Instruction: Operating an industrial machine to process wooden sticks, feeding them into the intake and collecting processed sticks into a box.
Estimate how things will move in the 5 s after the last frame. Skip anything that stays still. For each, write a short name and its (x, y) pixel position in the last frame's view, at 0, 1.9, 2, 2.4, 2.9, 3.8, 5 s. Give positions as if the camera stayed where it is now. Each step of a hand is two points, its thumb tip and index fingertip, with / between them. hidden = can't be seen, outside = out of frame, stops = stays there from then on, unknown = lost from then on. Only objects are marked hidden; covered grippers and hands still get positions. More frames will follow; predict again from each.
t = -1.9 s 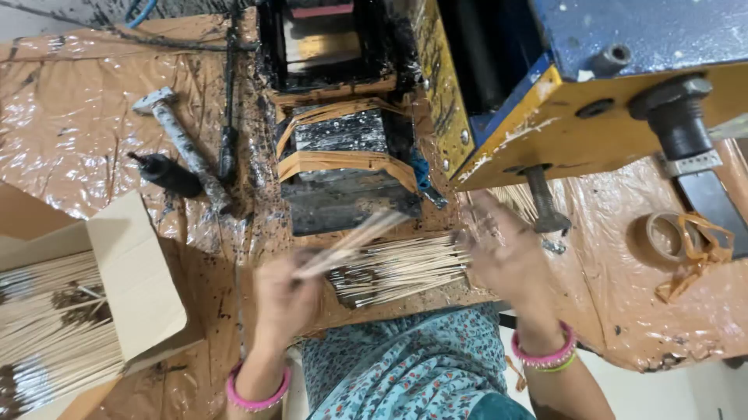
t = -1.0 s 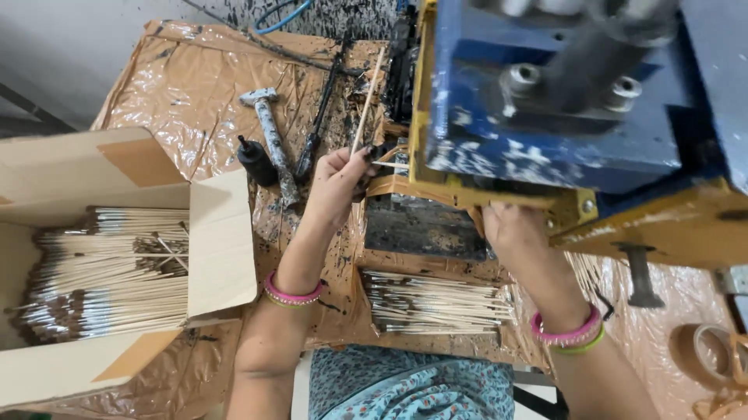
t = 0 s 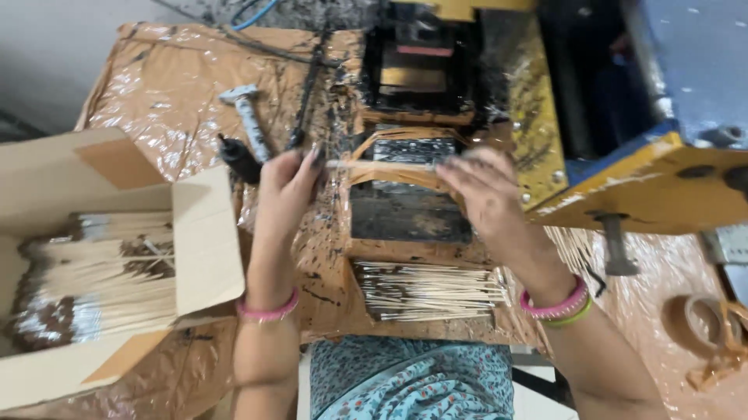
bundle of thin wooden brush sticks: hidden (53, 220) outside (298, 300) (318, 258) (270, 158) (298, 103)
left hand: (316, 155)/(322, 178) (26, 253)/(8, 238) outside (303, 278)/(309, 267) (323, 263)/(324, 249) (333, 192)/(334, 180) (344, 151)/(348, 153)

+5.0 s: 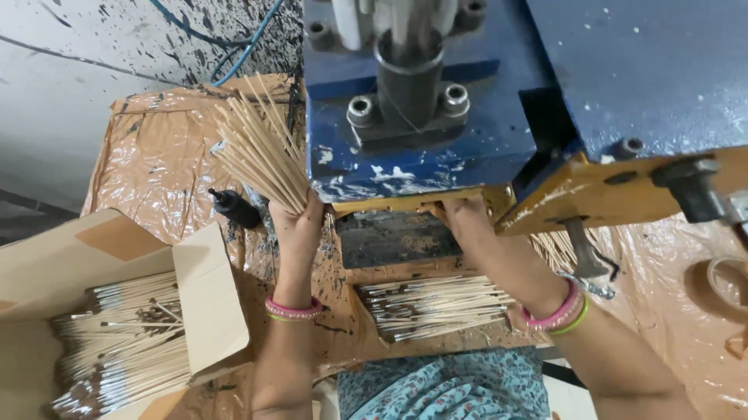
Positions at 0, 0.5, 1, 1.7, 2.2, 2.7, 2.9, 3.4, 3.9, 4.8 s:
bundle of thin wooden brush sticks: (264, 152) (222, 286) (243, 197) (265, 142) (270, 291) (236, 152) (266, 148) (242, 187) (348, 298) (263, 147)
thin wooden brush stick: hidden (272, 234) (365, 229) (359, 173) hidden hidden hidden hidden hidden hidden
thin wooden brush stick: hidden hidden hidden hidden (371, 265) (350, 188) (369, 182) (373, 192) hidden hidden
thin wooden brush stick: hidden hidden hidden hidden hidden hidden hidden hidden (424, 279) (337, 184)
left hand: (317, 189)/(321, 190) (289, 283)/(278, 268) (299, 231)/(298, 216) (316, 177)/(317, 166) (319, 297)/(323, 285) (295, 188)/(298, 178) (313, 186)/(316, 173) (297, 210)/(293, 199) (342, 293)/(347, 299) (315, 184)/(319, 172)
right hand: (447, 194)/(433, 170) (545, 252)/(552, 232) (436, 230)/(422, 216) (459, 192)/(449, 184) (518, 252)/(531, 236) (426, 201)/(402, 187) (432, 190)/(413, 171) (461, 204)/(460, 199) (467, 272)/(461, 240) (447, 195)/(442, 195)

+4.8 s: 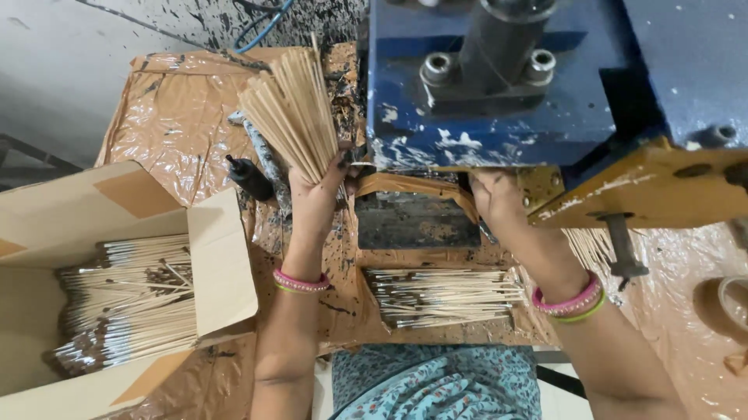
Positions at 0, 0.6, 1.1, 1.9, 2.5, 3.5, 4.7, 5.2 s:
bundle of thin wooden brush sticks: (294, 119) (388, 271) (279, 110) (286, 206) (321, 285) (286, 119) (296, 178) (316, 308)
thin wooden brush stick: hidden (458, 271) (390, 157) hidden hidden hidden hidden hidden
thin wooden brush stick: hidden hidden hidden hidden (403, 252) (390, 160) (396, 174) hidden
left hand: (344, 163)/(349, 151) (366, 289)/(369, 270) (328, 153)/(332, 142) (308, 235)/(308, 231) (344, 301)/(348, 284) (329, 161)/(333, 150) (336, 192)/(334, 179) (343, 294)/(350, 289)
right hand: (475, 186)/(470, 186) (522, 268)/(520, 263) (464, 174)/(440, 152) (602, 242)/(598, 234) (506, 272)/(502, 236) (462, 182)/(440, 153) (499, 193)/(496, 177) (493, 279)/(496, 244)

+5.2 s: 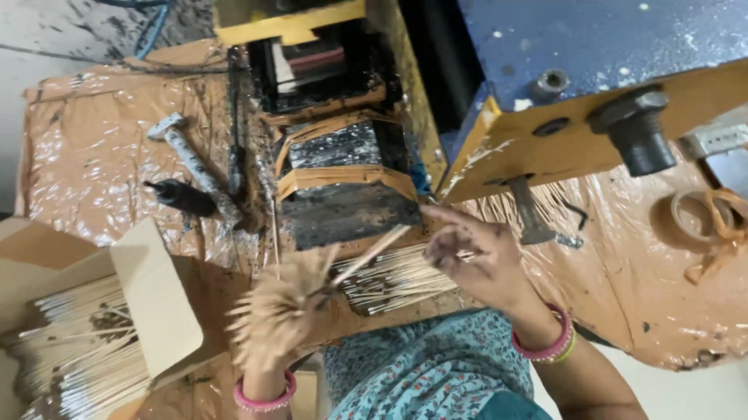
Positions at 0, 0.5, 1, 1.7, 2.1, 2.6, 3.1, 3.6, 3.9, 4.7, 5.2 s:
bundle of thin wooden brush sticks: (280, 306) (150, 113) (209, 107) (232, 222) (199, 99) (193, 143) (340, 249) (186, 111) (181, 117) (273, 216) (173, 104)
thin wooden brush stick: (369, 255) (306, 139) hidden hidden hidden hidden hidden hidden hidden hidden hidden
thin wooden brush stick: hidden hidden hidden (357, 225) (318, 137) (334, 144) hidden hidden hidden hidden hidden
thin wooden brush stick: hidden hidden hidden hidden hidden hidden (408, 229) (312, 142) (289, 151) hidden hidden
thin wooden brush stick: hidden hidden hidden hidden hidden hidden hidden hidden hidden (371, 232) (304, 136)
left hand: (307, 286)/(312, 280) (239, 145)/(242, 136) (274, 150)/(279, 142) (286, 246)/(274, 224) (260, 138)/(264, 124) (262, 180)/(248, 161) (320, 271)/(312, 262) (251, 149)/(254, 133) (248, 154)/(252, 138) (301, 254)/(299, 222) (246, 139)/(249, 131)
right hand: (442, 249)/(440, 213) (383, 142)/(358, 121) (425, 139)/(410, 132) (427, 212)/(415, 199) (390, 145)/(362, 124) (433, 151)/(415, 137) (435, 228)/(425, 209) (385, 144)/(360, 126) (403, 156)/(395, 148) (438, 217)/(425, 212) (381, 151)/(359, 127)

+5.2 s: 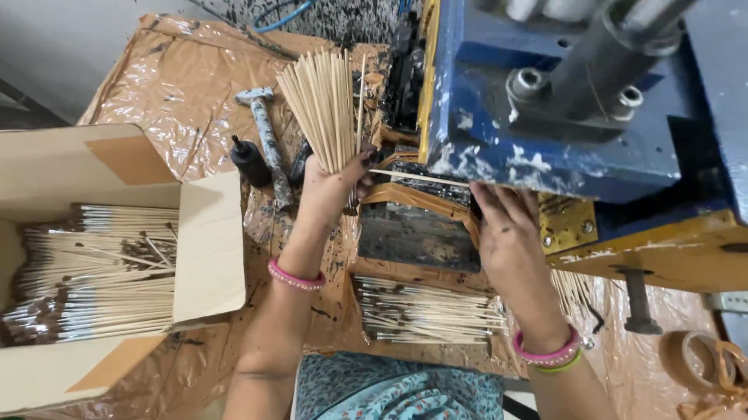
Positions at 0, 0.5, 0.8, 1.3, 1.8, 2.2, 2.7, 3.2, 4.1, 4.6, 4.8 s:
bundle of thin wooden brush sticks: (323, 112) (310, 159) (293, 246) (308, 116) (351, 113) (272, 271) (314, 175) (335, 110) (384, 232) (324, 106) (326, 106)
thin wooden brush stick: (421, 177) (452, 206) hidden hidden hidden hidden hidden hidden hidden hidden hidden
thin wooden brush stick: hidden hidden (373, 233) (408, 185) (433, 177) hidden hidden hidden hidden hidden hidden
thin wooden brush stick: hidden hidden hidden hidden hidden hidden (426, 234) (397, 175) hidden hidden hidden
thin wooden brush stick: hidden hidden hidden hidden hidden hidden hidden hidden (453, 273) (416, 173) (391, 171)
left hand: (366, 161)/(370, 155) (342, 210)/(339, 192) (338, 270)/(338, 258) (348, 167)/(352, 159) (378, 158)/(383, 160) (318, 284)/(317, 272) (350, 221)/(355, 203) (366, 160)/(376, 152) (373, 268)/(386, 256) (356, 156)/(364, 149) (360, 156)/(369, 149)
right hand: (488, 215)/(476, 188) (537, 245)/(531, 231) (553, 294)/(566, 282) (478, 214)/(465, 194) (498, 212)/(489, 196) (580, 286)/(595, 276) (494, 246)/(494, 232) (494, 220)/(485, 210) (512, 289)/(511, 264) (479, 209)/(468, 185) (482, 213)/(480, 210)

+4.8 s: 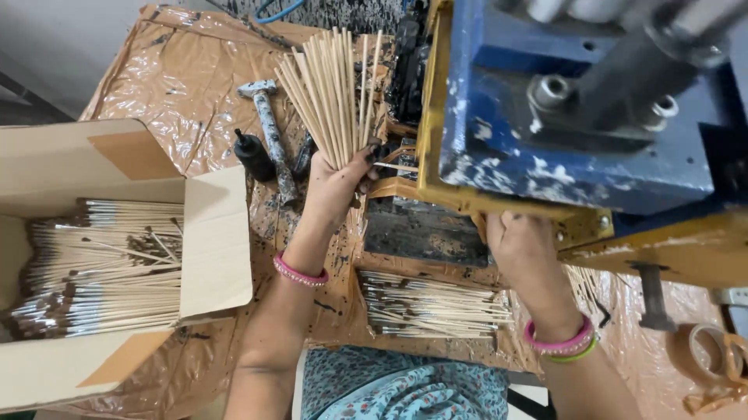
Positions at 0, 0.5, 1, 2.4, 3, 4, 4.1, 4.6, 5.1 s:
bundle of thin wooden brush sticks: (331, 100) (256, 204) (296, 136) (357, 209) (332, 94) (330, 164) (320, 114) (312, 98) (256, 202)
thin wooden brush stick: hidden (290, 176) (407, 210) hidden hidden hidden hidden hidden hidden
thin wooden brush stick: hidden hidden hidden (439, 257) (393, 162) hidden hidden hidden hidden
thin wooden brush stick: hidden hidden hidden hidden hidden (440, 231) (433, 183) (380, 159) hidden
left hand: (367, 152)/(376, 144) (312, 232)/(305, 215) (330, 199)/(336, 180) (359, 255)/(371, 244) (368, 143)/(376, 134) (365, 215)/(368, 202) (358, 170)/(360, 162) (354, 147)/(361, 144) (313, 234)/(313, 229)
right hand: (493, 208)/(490, 204) (588, 291)/(591, 292) (488, 232)/(479, 217) (508, 267)/(501, 251) (494, 211)/(489, 208) (514, 251)/(508, 237) (498, 219)/(488, 202) (485, 203)/(484, 207) (582, 293)/(593, 274)

